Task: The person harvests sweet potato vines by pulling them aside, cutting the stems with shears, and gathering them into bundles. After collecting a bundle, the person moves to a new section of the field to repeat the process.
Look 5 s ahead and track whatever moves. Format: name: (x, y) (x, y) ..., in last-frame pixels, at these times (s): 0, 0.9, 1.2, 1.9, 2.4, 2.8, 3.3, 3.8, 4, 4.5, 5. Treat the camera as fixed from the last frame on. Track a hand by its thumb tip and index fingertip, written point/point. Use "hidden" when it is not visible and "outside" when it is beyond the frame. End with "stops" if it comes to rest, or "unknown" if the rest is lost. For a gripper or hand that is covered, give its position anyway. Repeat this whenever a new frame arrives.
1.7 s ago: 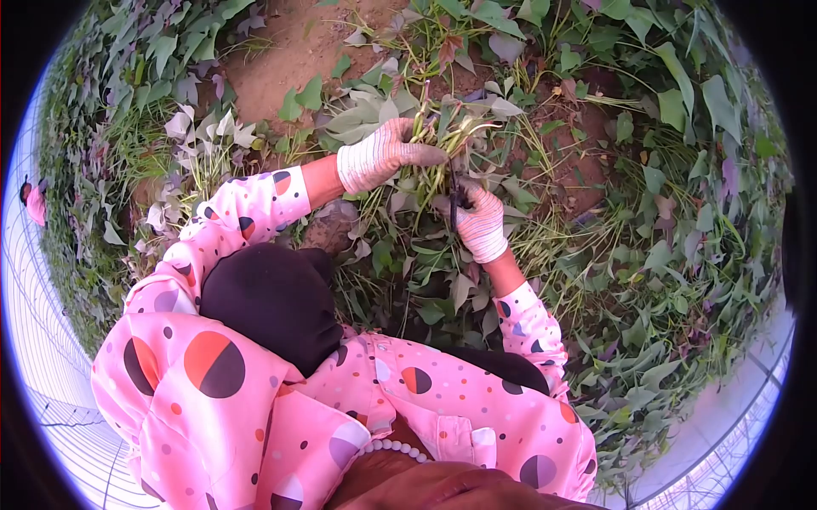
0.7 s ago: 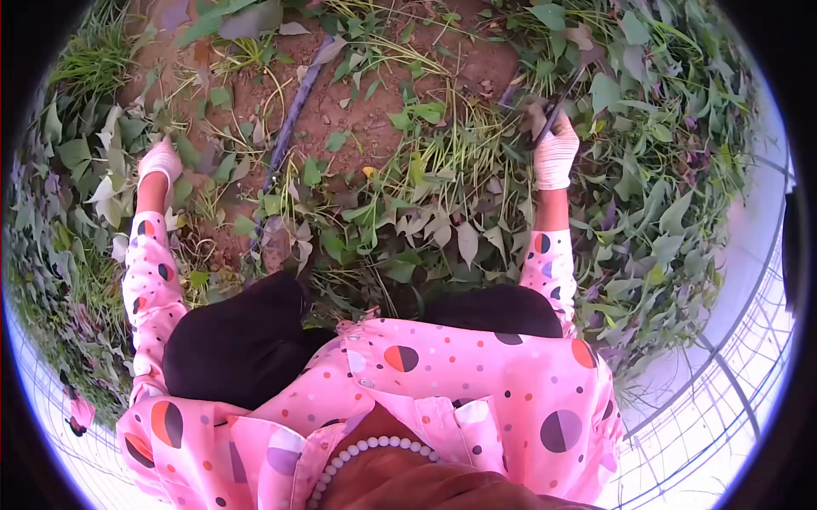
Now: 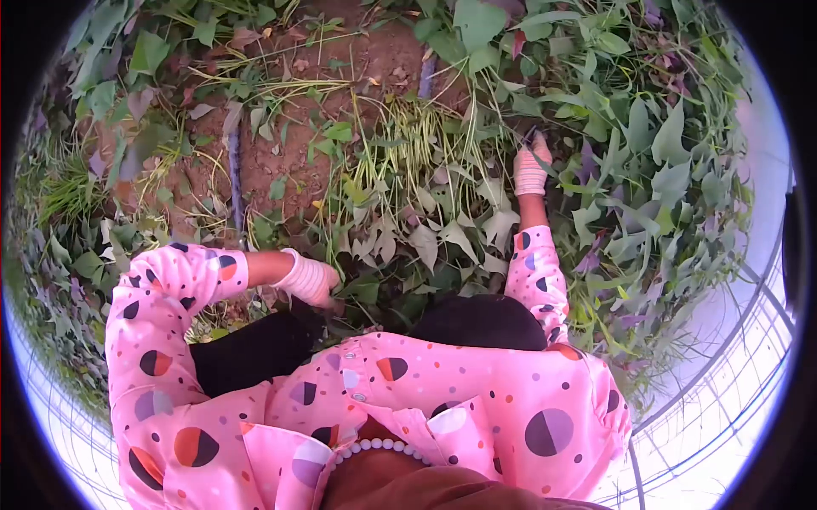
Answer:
black shears: (530, 138) (505, 113) (525, 154) (566, 272) (581, 354) (678, 400) (475, 135) (467, 123) (438, 108) (415, 109) (510, 116)
bundle of sweet potato vines: (408, 178) (408, 178) (408, 178) (408, 178) (408, 178) (408, 178) (408, 178) (420, 170) (406, 173) (389, 169) (420, 166)
left hand: (334, 307)/(329, 304) (366, 312)/(360, 305) (375, 328)/(367, 312) unknown
right hand: (522, 137)/(526, 128) (503, 119)/(512, 117) (500, 146)/(506, 140) (521, 285)/(522, 270) (572, 349)/(577, 337) (674, 393)/(674, 376) (483, 151)/(502, 139) (476, 141)/(490, 133) (461, 119)/(473, 107) (431, 114)/(442, 98) (500, 123)/(503, 112)

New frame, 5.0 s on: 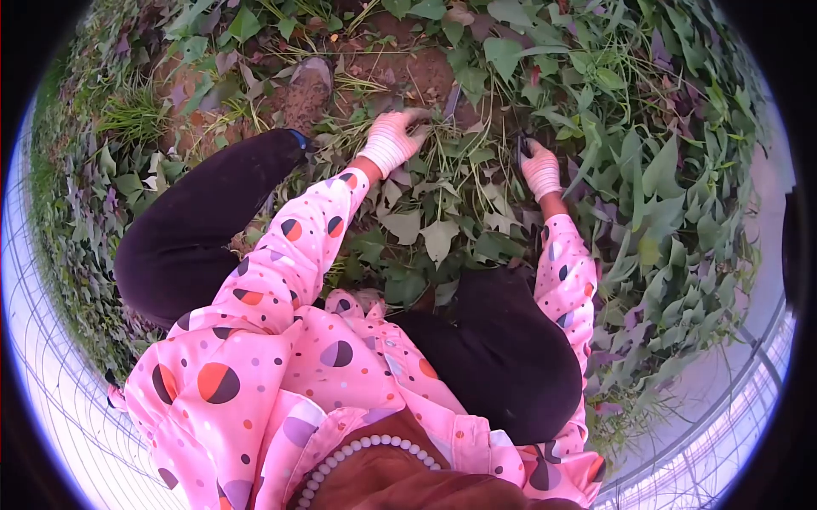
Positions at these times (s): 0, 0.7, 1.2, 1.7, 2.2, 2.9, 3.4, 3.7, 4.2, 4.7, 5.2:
black shears: (523, 144) (448, 264) (541, 236) (446, 170) (443, 174) (464, 212) (541, 220) (541, 223) (449, 209) (429, 189) (472, 172)
bundle of sweet potato vines: (434, 166) (429, 222) (277, 191) (357, 183) (356, 178) (431, 238) (270, 187) (339, 167) (336, 203) (351, 201) (387, 193)
left hand: (419, 131)/(420, 115) (423, 184)/(413, 180) (277, 121)/(262, 114) (373, 201)/(361, 186) (365, 186)/(348, 173) (437, 224)/(436, 206) (185, 127)/(186, 117) (374, 175)/(372, 153) (348, 224)/(341, 218) (370, 198)/(363, 204) (420, 186)/(408, 190)
right hand: (513, 148)/(519, 140) (457, 275)/(456, 262) (532, 237)/(532, 233) (454, 178)/(462, 170) (451, 172)/(463, 168) (451, 228)/(454, 221) (525, 210)/(528, 205) (531, 218)/(528, 215) (452, 215)/(465, 205) (431, 198)/(443, 185) (463, 190)/(468, 190)

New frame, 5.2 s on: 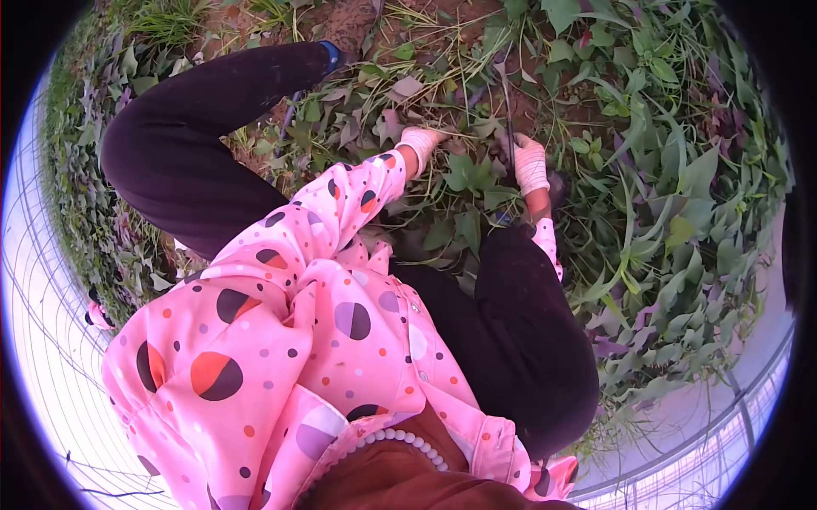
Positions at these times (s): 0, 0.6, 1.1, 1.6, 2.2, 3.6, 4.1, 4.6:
black shears: (509, 125) (624, 248) (516, 148) (455, 132) (453, 130) (473, 111) (433, 155) (737, 190)
bundle of sweet potato vines: (415, 127) (391, 132) (355, 130) (389, 145) (388, 132) (434, 179) (316, 173) (96, 295)
left hand: (450, 130)/(436, 133) (379, 102)/(387, 106) (380, 159)/(377, 138) (423, 167)/(422, 161) (421, 165)/(415, 162) (457, 181)/(465, 144) (275, 144)/(320, 98) (46, 200)/(41, 198)
right hand: (496, 139)/(500, 142) (627, 224)/(615, 217) (505, 157)/(537, 159) (452, 145)/(472, 137) (446, 139)/(466, 132) (449, 151)/(468, 153) (388, 171)/(398, 125) (649, 129)/(661, 72)

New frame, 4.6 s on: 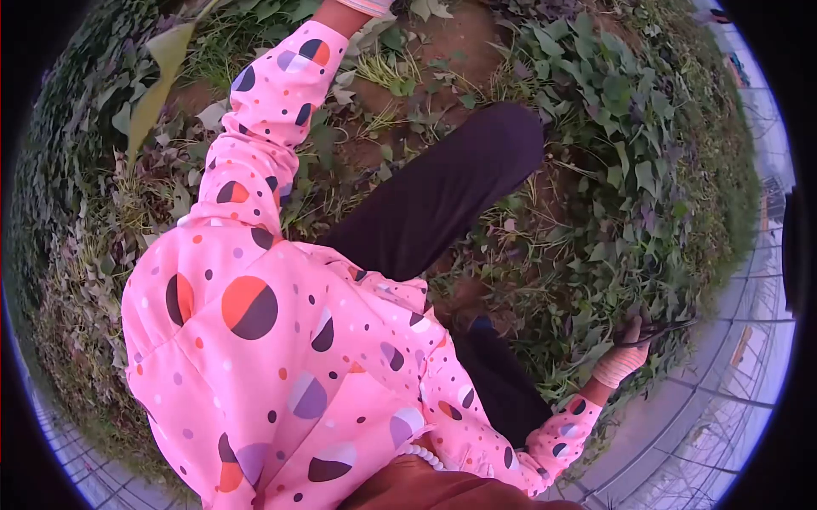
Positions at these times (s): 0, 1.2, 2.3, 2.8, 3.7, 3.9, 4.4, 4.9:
black shears: (651, 334) (547, 136) (552, 113) (540, 107) (483, 126) (493, 127) (502, 137) (580, 130)
bundle of sweet potato vines: (192, 32) (483, 55) (495, 49) (492, 44) (482, 56) (471, 58) (495, 48) (512, 64)
left hand: outside (479, 87)/(482, 73) (512, 77)/(511, 75) (506, 68)/(504, 66) (496, 70)/(493, 60) (476, 77)/(478, 70) (502, 58)/(496, 49) (539, 87)/(532, 91)
right hand: (640, 317)/(644, 307) (553, 129)/(541, 133) (549, 100)/(539, 116) (540, 94)/(535, 105) (484, 124)/(489, 134) (496, 124)/(501, 132) (505, 136)/(509, 146) (578, 113)/(566, 122)

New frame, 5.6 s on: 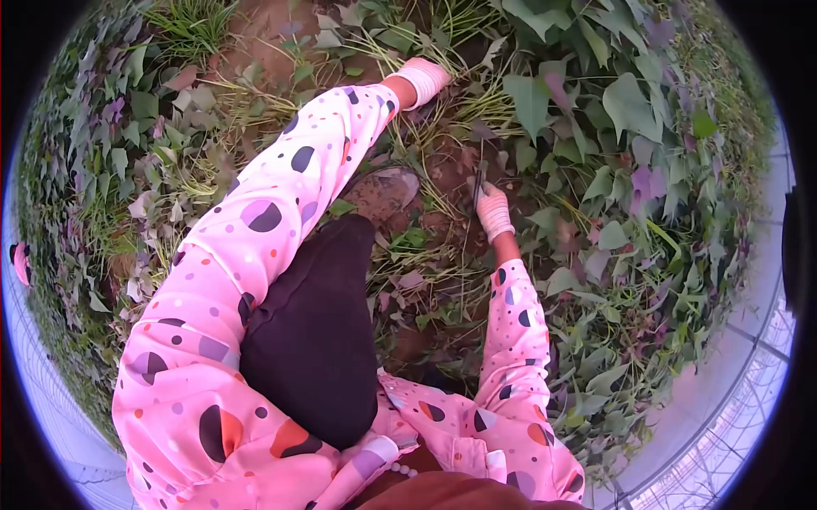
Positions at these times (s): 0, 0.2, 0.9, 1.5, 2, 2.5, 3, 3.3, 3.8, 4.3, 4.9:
black shears: (479, 181) (461, 186) (449, 158) (451, 186) (479, 165) (548, 142) (503, 193) (512, 165) (518, 156) (534, 127) (515, 128)
bundle of sweet potato vines: (415, 54) (414, 48) (417, 62) (297, 13) (133, 45) outside (350, 59) (368, 71) (362, 71) (362, 60) (397, 66)
left hand: (430, 87)/(438, 80) (425, 84)/(435, 78) (416, 108)/(415, 93) (291, 32)/(272, 20) (163, 44)/(161, 46) outside (382, 64)/(382, 73) (397, 83)/(395, 89) (389, 87)/(391, 94) (386, 78)/(386, 83) (430, 93)/(431, 94)
right hand: (471, 179)/(473, 184) (456, 166)/(438, 187) (464, 135)/(428, 157) (445, 178)/(431, 198) (473, 149)/(458, 164) (550, 127)/(523, 136) (513, 176)/(484, 187) (528, 147)/(494, 154) (530, 139)/(501, 147) (528, 122)/(532, 127) (508, 126)/(514, 133)

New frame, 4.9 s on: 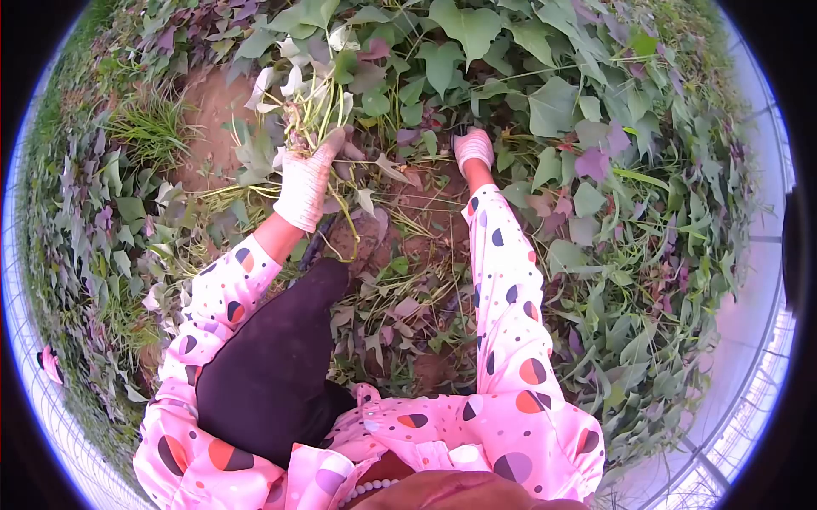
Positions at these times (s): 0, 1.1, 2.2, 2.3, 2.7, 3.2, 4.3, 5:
black shears: (463, 130) (531, 184) (486, 142) (485, 145) (506, 108) (486, 142) (492, 218) (519, 345)
bundle of sweet potato vines: (306, 121) (136, 135) (300, 126) (300, 125) (290, 125) (295, 125) hidden (195, 139)
left hand: (342, 133)/(348, 133) (114, 137)/(131, 109) (321, 139)/(318, 131) (321, 140)/(318, 132) (302, 141)/(301, 135) (317, 142)/(313, 132) (116, 130)/(111, 120) (210, 162)/(206, 151)
right hand: (455, 130)/(465, 135) (542, 166)/(521, 171) (467, 136)/(461, 127) (492, 125)/(475, 121) (494, 111)/(498, 114) (469, 144)/(474, 143) (471, 212)/(465, 209) (517, 356)/(524, 351)

